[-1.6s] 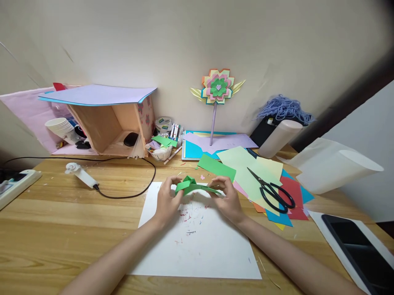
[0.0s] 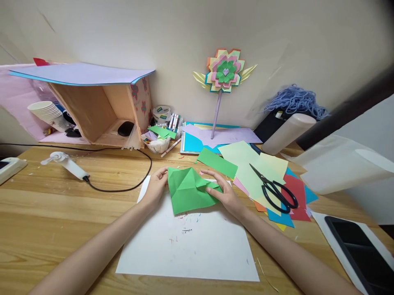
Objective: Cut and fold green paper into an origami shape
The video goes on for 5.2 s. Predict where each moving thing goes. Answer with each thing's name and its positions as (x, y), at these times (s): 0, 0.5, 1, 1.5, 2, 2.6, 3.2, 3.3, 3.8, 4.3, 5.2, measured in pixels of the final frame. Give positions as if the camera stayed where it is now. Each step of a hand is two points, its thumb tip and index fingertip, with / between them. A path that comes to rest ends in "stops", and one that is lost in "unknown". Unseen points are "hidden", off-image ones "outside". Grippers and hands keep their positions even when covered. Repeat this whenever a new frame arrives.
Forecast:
creased green origami paper: (190, 191) (187, 187) (190, 205) (194, 183) (188, 177) (188, 177) (191, 175) (191, 173) (194, 176) (194, 175) (194, 181)
left hand: (175, 172)/(177, 172) (176, 171)/(171, 163) (189, 186)/(193, 174) (182, 177)/(177, 164) (174, 168)/(170, 161) (178, 174)/(176, 172) (181, 181)/(187, 182) (180, 178)/(186, 179) (182, 185)/(187, 179) (187, 187)/(184, 180) (186, 184)/(183, 187)
right hand: (207, 188)/(203, 171) (204, 191)/(198, 179) (207, 200)/(207, 200) (218, 174)/(214, 174) (210, 177)/(213, 177) (212, 179)/(209, 165) (210, 178)/(215, 183) (211, 178)/(214, 181) (206, 187)/(202, 181) (204, 190)/(204, 185) (212, 178)/(211, 169)

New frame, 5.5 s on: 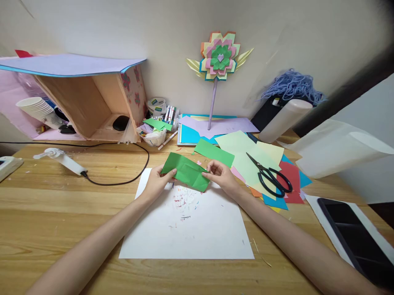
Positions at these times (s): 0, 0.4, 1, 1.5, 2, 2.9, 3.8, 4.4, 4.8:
creased green origami paper: (186, 172) (186, 170) (185, 174) (184, 175) (188, 172) (192, 169) (195, 165) (199, 168) (192, 165)
left hand: (178, 170)/(177, 172) (174, 170)/(174, 168) (174, 172)/(173, 172) (175, 174)/(174, 172) (176, 174)/(177, 171) (182, 171)/(183, 172) (187, 174)/(191, 172) (192, 180)/(192, 187) (187, 176)/(184, 183)
right hand: (203, 174)/(209, 174) (212, 177)/(214, 182) (208, 177)/(206, 172) (211, 182)/(207, 183) (206, 175)/(214, 177) (218, 159)/(214, 163) (205, 167)/(204, 176) (195, 183)/(197, 186) (202, 174)/(206, 177)

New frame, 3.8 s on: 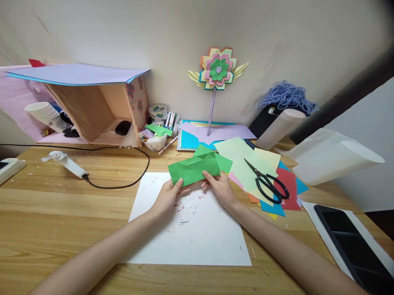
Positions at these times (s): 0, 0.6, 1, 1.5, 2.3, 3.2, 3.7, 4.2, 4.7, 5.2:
creased green origami paper: (194, 170) (198, 173) (192, 170) (188, 172) (193, 172) (193, 168) (194, 181) (198, 200) (196, 194) (195, 191)
left hand: (186, 178)/(190, 177) (191, 185)/(191, 191) (186, 180)/(183, 187) (178, 179)/(170, 186) (179, 178)/(177, 181) (160, 171)/(159, 159) (172, 185)/(183, 173) (178, 213)/(190, 207) (180, 194)/(171, 204) (177, 191)/(171, 195)
right hand: (204, 172)/(203, 181) (194, 187)/(196, 190) (200, 179)/(204, 182) (201, 176)/(200, 174) (199, 178)/(199, 177) (209, 175)/(214, 179) (209, 177)/(218, 184) (224, 214)/(215, 201) (210, 194)/(212, 201) (212, 189)/(221, 198)

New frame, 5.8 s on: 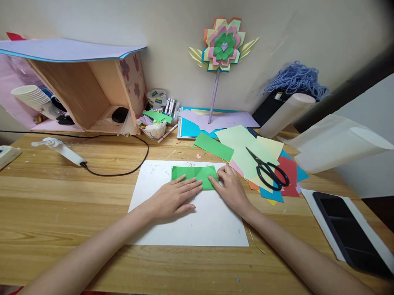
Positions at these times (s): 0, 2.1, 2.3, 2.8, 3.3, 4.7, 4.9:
creased green origami paper: (195, 178) (198, 175) (202, 175) (186, 188) (190, 186) (188, 173) (189, 172)
left hand: (195, 208)/(206, 189) (175, 191)/(178, 189) (179, 195)/(186, 180) (174, 205)/(177, 201) (180, 208)/(188, 185) (173, 174)/(166, 172) (172, 173)/(167, 171)
right hand: (212, 177)/(221, 184) (218, 177)/(217, 170) (220, 188)/(211, 185) (210, 202)/(199, 194) (216, 192)/(210, 193) (210, 176)/(214, 182) (210, 177)/(214, 183)

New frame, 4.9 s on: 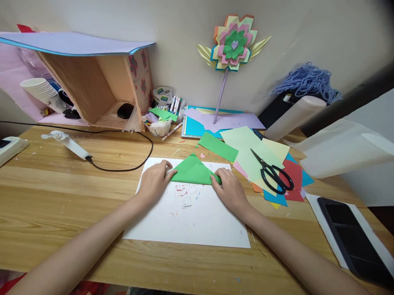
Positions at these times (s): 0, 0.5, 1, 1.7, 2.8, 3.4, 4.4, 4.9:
creased green origami paper: (193, 171) (192, 171) (192, 171) (191, 172) (207, 180) (204, 171) (221, 165) (220, 164)
left hand: (175, 171)/(170, 169) (193, 199)/(196, 182) (197, 207)/(192, 183) (181, 185)/(178, 184) (202, 162)/(197, 170) (197, 161)/(194, 168) (175, 147)/(173, 154) (196, 169)/(212, 143)
right hand: (213, 177)/(217, 183) (213, 177)/(215, 181) (213, 177)/(216, 181) (210, 184)/(202, 181) (220, 164)/(213, 159) (240, 155)/(239, 159) (251, 151)/(251, 157) (248, 152)/(246, 158)

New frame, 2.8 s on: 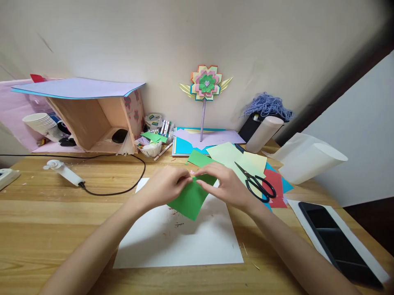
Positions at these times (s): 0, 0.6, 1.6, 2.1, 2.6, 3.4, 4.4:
creased green origami paper: (193, 195) (190, 187) (202, 181) (202, 180) (201, 178) (193, 166) (196, 152)
left hand: (188, 179)/(185, 187) (183, 179)/(181, 186) (164, 168)/(162, 175) (182, 186)/(193, 163) (180, 167)/(183, 172) (174, 155)/(180, 154) (171, 155)/(178, 149)
right hand: (203, 179)/(197, 176) (219, 170)/(219, 174) (225, 167)/(227, 171) (224, 167)/(225, 172) (233, 150)/(216, 152) (215, 180)/(203, 181) (229, 161)/(222, 161)

